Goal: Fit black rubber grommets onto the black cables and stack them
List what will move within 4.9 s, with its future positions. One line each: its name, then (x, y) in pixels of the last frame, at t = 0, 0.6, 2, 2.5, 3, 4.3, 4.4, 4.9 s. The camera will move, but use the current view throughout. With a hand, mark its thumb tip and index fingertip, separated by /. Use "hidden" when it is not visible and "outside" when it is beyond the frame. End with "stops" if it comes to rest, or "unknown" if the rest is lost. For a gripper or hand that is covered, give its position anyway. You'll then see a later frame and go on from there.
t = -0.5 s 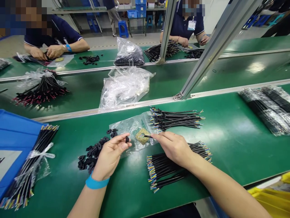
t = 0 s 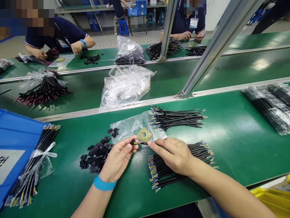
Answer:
black cable with colored wire ends: (161, 146) (163, 156) (183, 121) hidden hidden hidden hidden hidden
black rubber grommet: (133, 142) (142, 154) (166, 122) hidden hidden hidden hidden hidden
black cable with colored wire ends: hidden hidden hidden hidden (173, 141) (167, 144) stops
black rubber grommet: hidden hidden hidden (125, 140) (129, 144) (133, 143) stops
left hand: (133, 144)/(135, 137) (147, 159)/(145, 149) (115, 134)/(112, 134) (126, 142)/(126, 136) (133, 146)/(132, 141) (133, 143)/(133, 138) stops
right hand: (160, 149)/(150, 143) (152, 156)/(150, 154) (171, 125)/(169, 122) (163, 154)/(166, 156) (159, 141)/(157, 140) (159, 145)/(151, 142) (159, 145)/(151, 141) (160, 151)/(150, 144)

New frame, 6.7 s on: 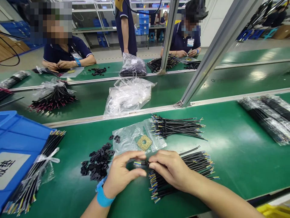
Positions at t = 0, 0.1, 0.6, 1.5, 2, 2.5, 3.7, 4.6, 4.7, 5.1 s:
black cable with colored wire ends: (167, 159) (168, 158) (183, 132) (180, 127) (179, 127) hidden hidden hidden hidden hidden
black rubber grommet: (147, 163) (149, 161) (166, 134) hidden hidden hidden hidden hidden hidden hidden
black cable with colored wire ends: hidden hidden hidden hidden hidden hidden (177, 147) (165, 154) (165, 154) (166, 158)
black rubber grommet: hidden hidden hidden (119, 138) (119, 139) (122, 140) (124, 142) (133, 150) (134, 150) (141, 155)
left hand: (144, 168)/(142, 153) (126, 156)/(126, 142) (110, 139)/(110, 136) (118, 140)/(115, 137) (120, 141)/(118, 138) (123, 142)/(122, 138) (126, 145)/(124, 140) (135, 151)/(133, 147) (135, 152)/(134, 148) (143, 159)/(141, 153)
right hand: (151, 163)/(149, 166) (153, 162)/(151, 163) (173, 137)/(167, 134) (177, 130)/(177, 131) (174, 127)/(174, 130) (166, 157)/(165, 155) (160, 148)/(156, 146) (160, 152)/(149, 149) (161, 153)/(150, 149) (155, 159)/(150, 155)

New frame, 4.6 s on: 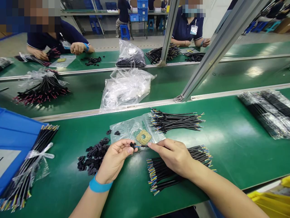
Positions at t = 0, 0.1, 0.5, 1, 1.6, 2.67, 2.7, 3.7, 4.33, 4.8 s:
black cable with colored wire ends: (165, 149) (165, 149) (167, 154) (165, 159) (180, 130) hidden hidden hidden hidden hidden
black rubber grommet: (133, 145) (134, 146) (141, 150) (146, 159) (160, 131) hidden hidden hidden hidden hidden
black cable with colored wire ends: hidden hidden hidden hidden hidden hidden hidden (173, 144) (165, 147) (164, 149)
black rubber grommet: (117, 133) (117, 133) (117, 133) (117, 133) (117, 133) hidden hidden (125, 136) (135, 142) (135, 143)
left hand: (134, 147)/(133, 143) (135, 148)/(133, 143) (143, 155)/(141, 148) (147, 161)/(148, 157) (109, 133)/(108, 130) (119, 142)/(125, 139) (119, 143)/(125, 139) (125, 139)/(124, 133) (133, 144)/(137, 138) (136, 145)/(137, 140)
right hand: (160, 147)/(149, 144) (161, 149)/(150, 144) (155, 155)/(150, 150) (150, 159)/(149, 162) (168, 134)/(162, 132) (164, 163)/(163, 163) (165, 164)/(163, 163) (158, 142)/(156, 143) (158, 146)/(152, 144) (159, 152)/(151, 147)

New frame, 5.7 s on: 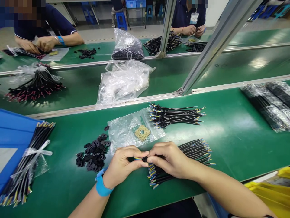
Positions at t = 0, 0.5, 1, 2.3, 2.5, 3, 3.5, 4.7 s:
black cable with colored wire ends: hidden hidden hidden hidden hidden (172, 141) (170, 142) (165, 146)
black rubber grommet: hidden hidden hidden hidden hidden (124, 135) (131, 137) (136, 146)
left hand: (149, 164)/(150, 154) (148, 161)/(148, 152) (138, 158)/(139, 142) (125, 140)/(126, 138) (125, 143)/(126, 139) (125, 138)/(125, 134) (131, 139)/(130, 135) (136, 148)/(135, 144)
right hand: (147, 159)/(149, 164) (148, 158)/(147, 162) (150, 153)/(149, 155) (162, 162)/(159, 158) (162, 160)/(162, 160) (156, 139)/(153, 139) (156, 139)/(148, 135) (158, 146)/(147, 143)

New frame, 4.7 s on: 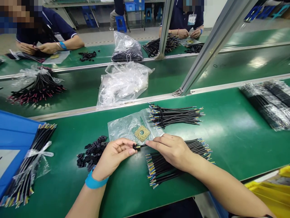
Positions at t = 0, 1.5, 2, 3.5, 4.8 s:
black cable with colored wire ends: (164, 145) (158, 157) (180, 123) hidden hidden
black rubber grommet: (135, 147) (143, 156) (162, 124) hidden hidden
left hand: (136, 148)/(135, 144) (143, 163)/(143, 150) (99, 138)/(99, 137) (126, 141)/(129, 139) (129, 142)/(127, 135)
right hand: (157, 146)/(147, 143) (146, 157)/(145, 160) (168, 127)/(162, 123) (162, 165)/(163, 165) (157, 135)/(150, 132)

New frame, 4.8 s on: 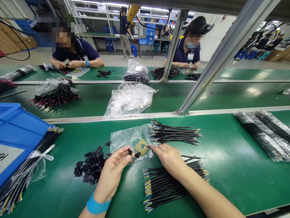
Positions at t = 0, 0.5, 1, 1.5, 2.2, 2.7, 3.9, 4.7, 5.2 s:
black cable with colored wire ends: (174, 154) (164, 162) (166, 161) (166, 163) (164, 167) (164, 171) (165, 168) (166, 169) (162, 170)
black rubber grommet: (130, 152) (134, 158) (135, 162) (136, 161) (140, 169) (139, 176) (143, 174) (143, 176) (143, 174)
left hand: (131, 153)/(129, 147) (131, 160)/(134, 152) (132, 164)/(136, 157) (137, 163)/(137, 157) (144, 174)/(141, 164) (147, 181)/(144, 172) (146, 180)/(145, 172) (145, 177)/(146, 173) (147, 181)/(146, 166)
right hand: (157, 151)/(151, 147) (154, 165)/(147, 161) (156, 163)/(148, 159) (159, 173)/(151, 163) (151, 170)/(148, 169) (149, 174)/(147, 180) (150, 177)/(147, 176) (146, 178)/(147, 184) (147, 176)/(144, 175)

